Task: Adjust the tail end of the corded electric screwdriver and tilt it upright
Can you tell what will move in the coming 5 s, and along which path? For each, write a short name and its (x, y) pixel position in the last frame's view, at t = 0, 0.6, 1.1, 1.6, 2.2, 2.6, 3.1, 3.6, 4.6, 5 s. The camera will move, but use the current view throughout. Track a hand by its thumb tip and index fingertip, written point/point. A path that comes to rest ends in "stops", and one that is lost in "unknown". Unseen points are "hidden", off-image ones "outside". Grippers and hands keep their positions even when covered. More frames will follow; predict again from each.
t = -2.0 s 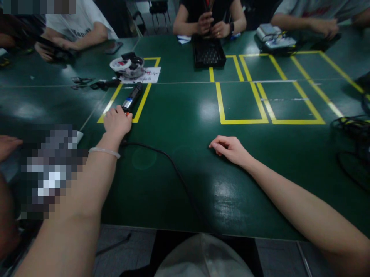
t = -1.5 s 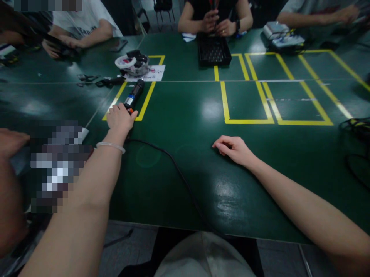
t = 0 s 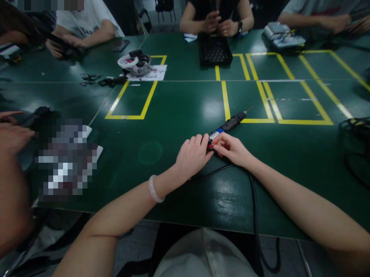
black and blue corded electric screwdriver: (224, 129) (223, 129) (223, 129) (223, 129) (222, 127) (192, 114) (138, 95) (134, 94) (211, 121) (222, 125)
left hand: (211, 151)/(207, 137) (210, 153)/(207, 136) (214, 159)/(207, 135) (211, 153)/(207, 136) (206, 149)/(204, 134) (182, 131)/(178, 119) (141, 110)/(129, 108) (138, 107)/(125, 106) (201, 140)/(197, 134) (210, 150)/(207, 135)
right hand: (212, 147)/(213, 146) (213, 150)/(214, 147) (213, 156)/(211, 156) (217, 144)/(216, 145) (221, 137)/(220, 142) (221, 138)/(219, 142) (220, 138)/(218, 143) (218, 139)/(217, 144) (213, 149)/(209, 141) (212, 146)/(213, 145)

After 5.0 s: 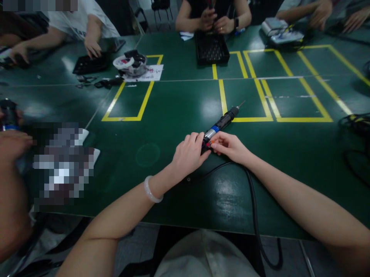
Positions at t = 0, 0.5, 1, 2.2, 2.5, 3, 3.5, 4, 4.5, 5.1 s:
black and blue corded electric screwdriver: (219, 125) (218, 126) (218, 126) (218, 126) (217, 126) (206, 123) (147, 102) (128, 99) (136, 101) (200, 119)
left hand: (208, 151)/(204, 136) (208, 150)/(204, 136) (210, 154)/(203, 137) (209, 150)/(201, 137) (210, 150)/(200, 137) (201, 145)/(190, 133) (151, 120)/(136, 116) (137, 111)/(119, 112) (138, 115)/(130, 115) (194, 137)/(188, 132)
right hand: (210, 147)/(211, 145) (210, 146)/(211, 143) (210, 153)/(207, 152) (216, 141)/(213, 143) (216, 141)/(212, 143) (220, 138)/(214, 142) (218, 139)/(214, 143) (217, 140)/(213, 144) (215, 140)/(212, 144) (211, 146)/(209, 140)

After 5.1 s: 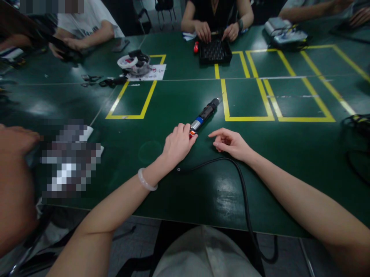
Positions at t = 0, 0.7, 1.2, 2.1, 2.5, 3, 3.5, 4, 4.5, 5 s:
black and blue corded electric screwdriver: (201, 118) (223, 124) (222, 126) (222, 125) (195, 117) (160, 105) (131, 96) (131, 97) (144, 100) (188, 118)
left hand: (195, 136)/(189, 130) (211, 151)/(208, 131) (210, 152)/(209, 131) (211, 149)/(209, 134) (188, 139)/(183, 125) unknown
right hand: (212, 144)/(210, 138) (213, 142)/(215, 140) (212, 150)/(211, 149) (215, 143)/(215, 144) (217, 138)/(215, 140) (216, 139)/(214, 143) (215, 140)/(214, 143) (215, 140)/(213, 143) (214, 140)/(213, 143) (213, 144)/(215, 147)

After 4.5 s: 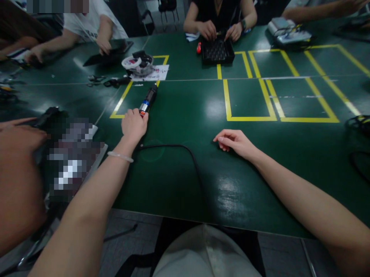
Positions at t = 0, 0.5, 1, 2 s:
black and blue corded electric screwdriver: (147, 100) (190, 117) (222, 125) (222, 125)
left hand: (147, 114)/(139, 113) (187, 136)/(179, 131) (214, 145)/(210, 137) (212, 154)/(211, 133)
right hand: (216, 139)/(214, 142) (215, 143)/(216, 146) (213, 146)/(213, 143) (215, 152)/(214, 151)

